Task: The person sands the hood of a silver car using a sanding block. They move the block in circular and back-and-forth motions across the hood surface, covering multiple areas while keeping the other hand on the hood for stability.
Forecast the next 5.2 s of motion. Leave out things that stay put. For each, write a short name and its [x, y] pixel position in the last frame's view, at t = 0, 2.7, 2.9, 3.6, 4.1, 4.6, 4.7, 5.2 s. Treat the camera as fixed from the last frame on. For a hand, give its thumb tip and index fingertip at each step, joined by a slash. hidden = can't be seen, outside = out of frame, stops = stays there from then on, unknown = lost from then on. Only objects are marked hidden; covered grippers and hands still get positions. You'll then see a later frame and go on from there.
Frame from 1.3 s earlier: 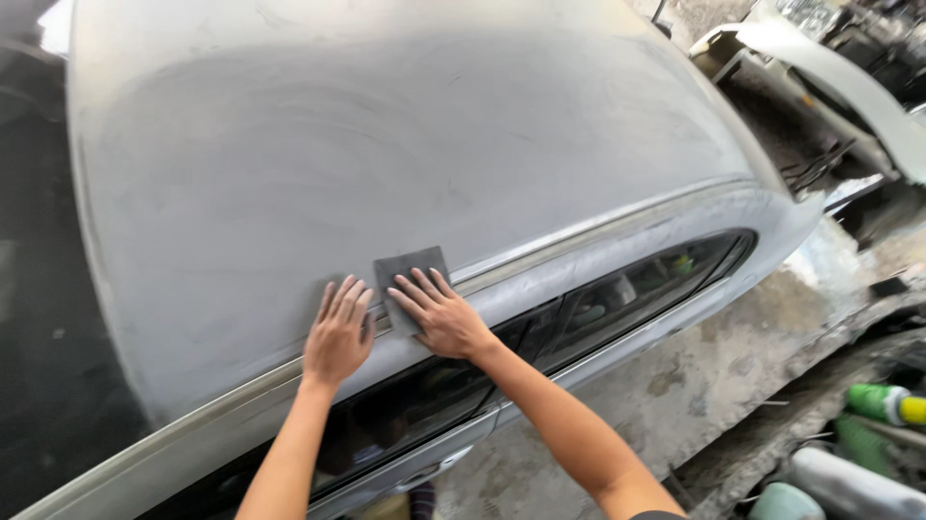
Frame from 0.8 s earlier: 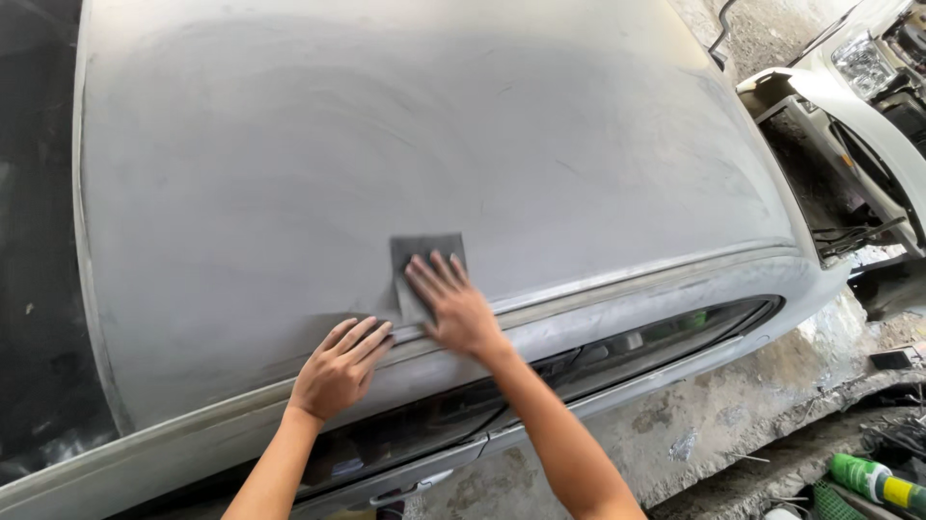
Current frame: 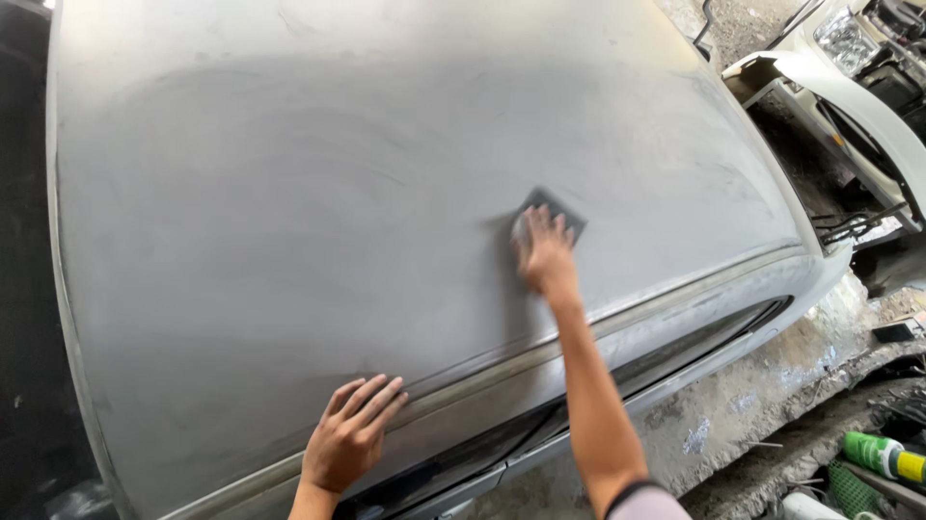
dark gray sanding pad: [548, 225] [459, 107] [477, 178] [425, 311] [447, 328] [470, 318] [458, 281] [516, 273]
right hand: [506, 237]/[519, 205] [415, 112]/[434, 89] [437, 200]/[447, 169] [422, 344]/[414, 298] [438, 368]/[439, 320] [457, 352]/[462, 308] [451, 315]/[455, 274] [501, 304]/[506, 265]

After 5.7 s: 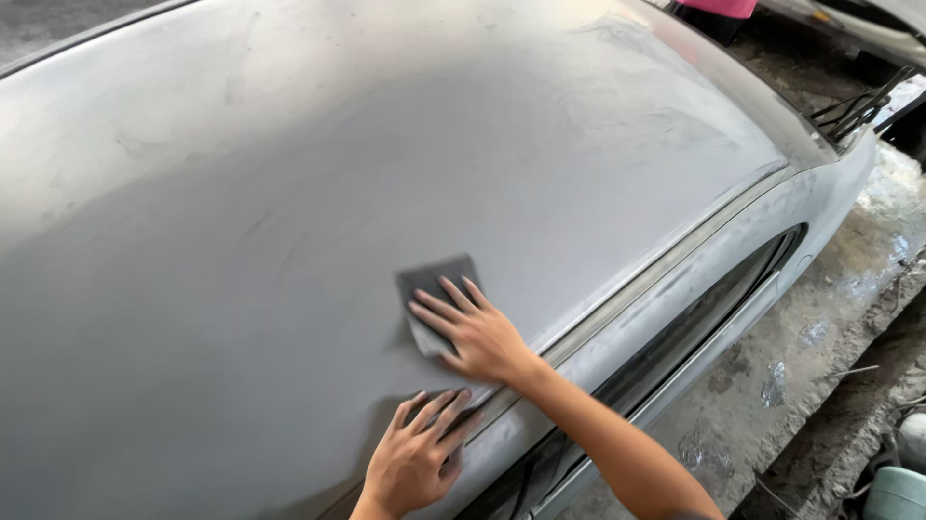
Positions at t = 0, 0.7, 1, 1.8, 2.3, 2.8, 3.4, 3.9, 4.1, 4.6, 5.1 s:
dark gray sanding pad: [441, 300] [440, 192] [434, 304] [431, 152] [360, 210] [371, 218] [338, 193] [387, 254] [483, 151] [533, 266] [591, 284]
left hand: [457, 449]/[480, 412] [455, 448]/[481, 412] [455, 449]/[480, 413] [460, 459]/[476, 423] [461, 451]/[473, 426] [470, 448]/[479, 427] [469, 447]/[478, 431] [468, 444]/[477, 424] [459, 439]/[474, 418] [456, 429]/[472, 400] [457, 415]/[473, 393]
right hand: [443, 336]/[431, 291] [419, 221]/[427, 189] [419, 356]/[406, 306] [404, 180]/[413, 148] [347, 241]/[345, 202] [359, 246]/[354, 205] [331, 216]/[331, 179] [395, 286]/[378, 248] [456, 178]/[464, 148] [547, 296]/[532, 263] [610, 315]/[642, 271]

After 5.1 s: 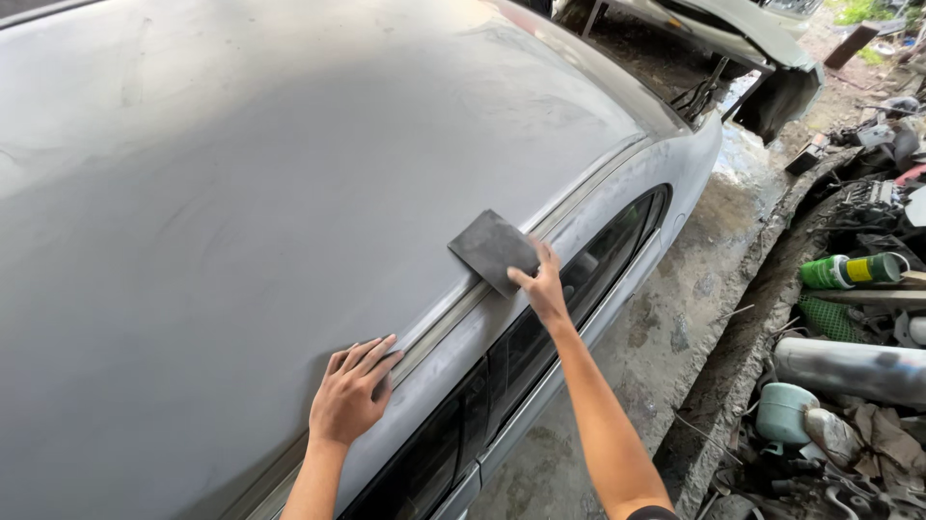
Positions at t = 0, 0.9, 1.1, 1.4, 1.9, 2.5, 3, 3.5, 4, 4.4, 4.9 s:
dark gray sanding pad: [495, 251] [439, 293] [433, 292] [432, 276] [462, 224] [490, 215] [388, 330] [324, 351] [201, 403] [288, 406] [203, 513]
left hand: [387, 375]/[399, 354] [386, 375]/[399, 354] [387, 379]/[399, 354] [388, 368]/[392, 354] [316, 475]/[329, 431] [318, 489]/[329, 440] [319, 488]/[328, 440] [316, 476]/[318, 443] [319, 469]/[312, 439] [330, 461]/[300, 413] [265, 509]/[232, 464]
right hand: [513, 275]/[535, 235] [474, 306]/[434, 289] [459, 309]/[421, 285] [440, 300]/[419, 262] [430, 253]/[438, 220] [465, 237]/[483, 207] [388, 360]/[372, 317] [331, 382]/[306, 346] [245, 437]/[189, 417] [348, 424]/[309, 418] [385, 312]/[377, 286]

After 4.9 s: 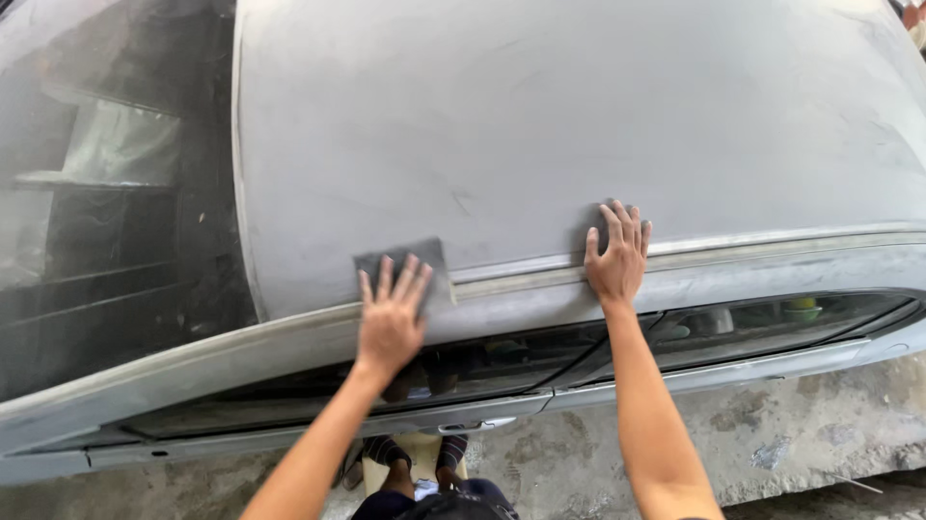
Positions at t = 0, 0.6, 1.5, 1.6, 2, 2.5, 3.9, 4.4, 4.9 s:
dark gray sanding pad: [404, 279] [394, 279] [279, 137] [331, 180] [308, 75] [464, 47] [565, 125] [451, 106] [345, 86]
left hand: [435, 307]/[440, 261] [419, 310]/[420, 265] [321, 156]/[319, 122] [361, 212]/[364, 174] [355, 102]/[352, 67] [497, 68]/[489, 44] [559, 143]/[577, 119] [466, 132]/[475, 109] [374, 115]/[382, 87]
right hand: [604, 232]/[612, 207] [613, 247]/[618, 226] [615, 254]/[619, 231] [614, 254]/[618, 232] [617, 262]/[619, 239] [616, 264]/[621, 239] [613, 265]/[617, 240] [618, 266]/[622, 239] [630, 278]/[632, 251]

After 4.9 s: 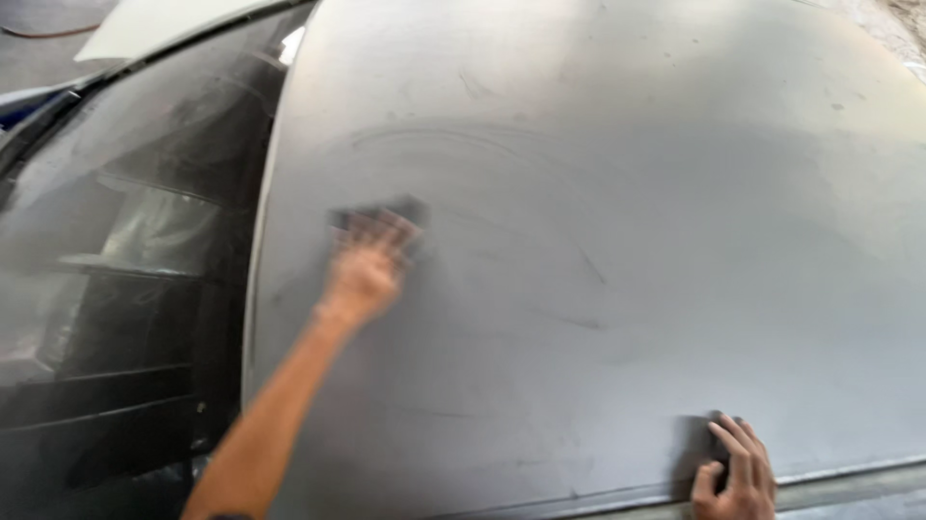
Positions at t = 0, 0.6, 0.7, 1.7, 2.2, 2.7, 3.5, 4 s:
dark gray sanding pad: [379, 230] [402, 240] [482, 233] [433, 231] [455, 227] [444, 226] [380, 213] [349, 201]
left hand: [408, 259]/[418, 229] [406, 264]/[424, 241] [456, 252]/[481, 236] [420, 256]/[438, 233] [444, 252]/[461, 234] [430, 254]/[446, 234] [401, 239]/[408, 213] [383, 225]/[387, 197]
right hand: [718, 466]/[717, 429] [743, 462]/[739, 431] [743, 446]/[739, 419] [760, 452]/[754, 426] [761, 460]/[756, 427] [758, 452]/[753, 425] [739, 426]/[738, 399] [487, 318]/[489, 275]

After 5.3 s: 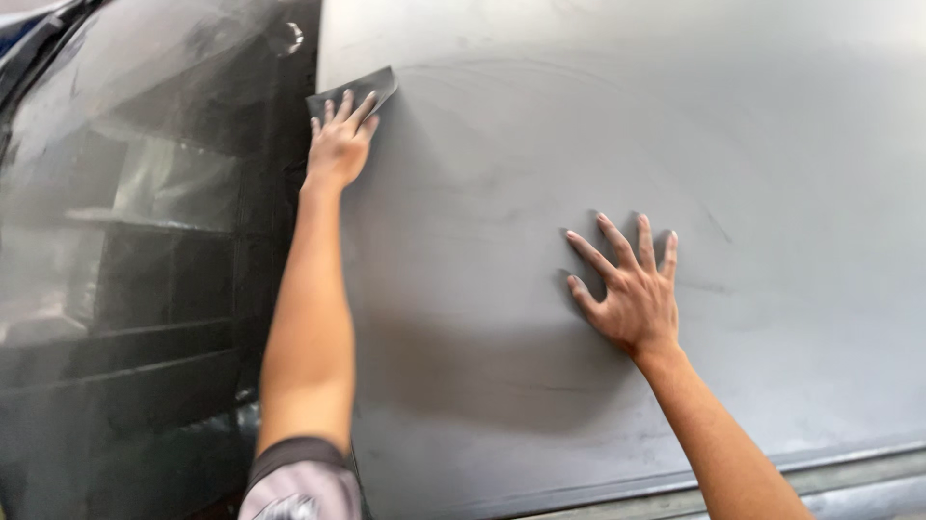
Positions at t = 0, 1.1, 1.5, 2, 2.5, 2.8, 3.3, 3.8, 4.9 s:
dark gray sanding pad: [353, 98] [459, 158] [379, 118] [406, 128] [419, 146] [439, 91] [448, 81] [440, 98] [391, 111]
left hand: [392, 119]/[390, 91] [472, 195]/[476, 161] [420, 144]/[416, 108] [454, 155]/[452, 122] [440, 176]/[450, 151] [468, 120]/[472, 91] [479, 108]/[486, 81] [470, 122]/[478, 95] [435, 139]/[439, 107]

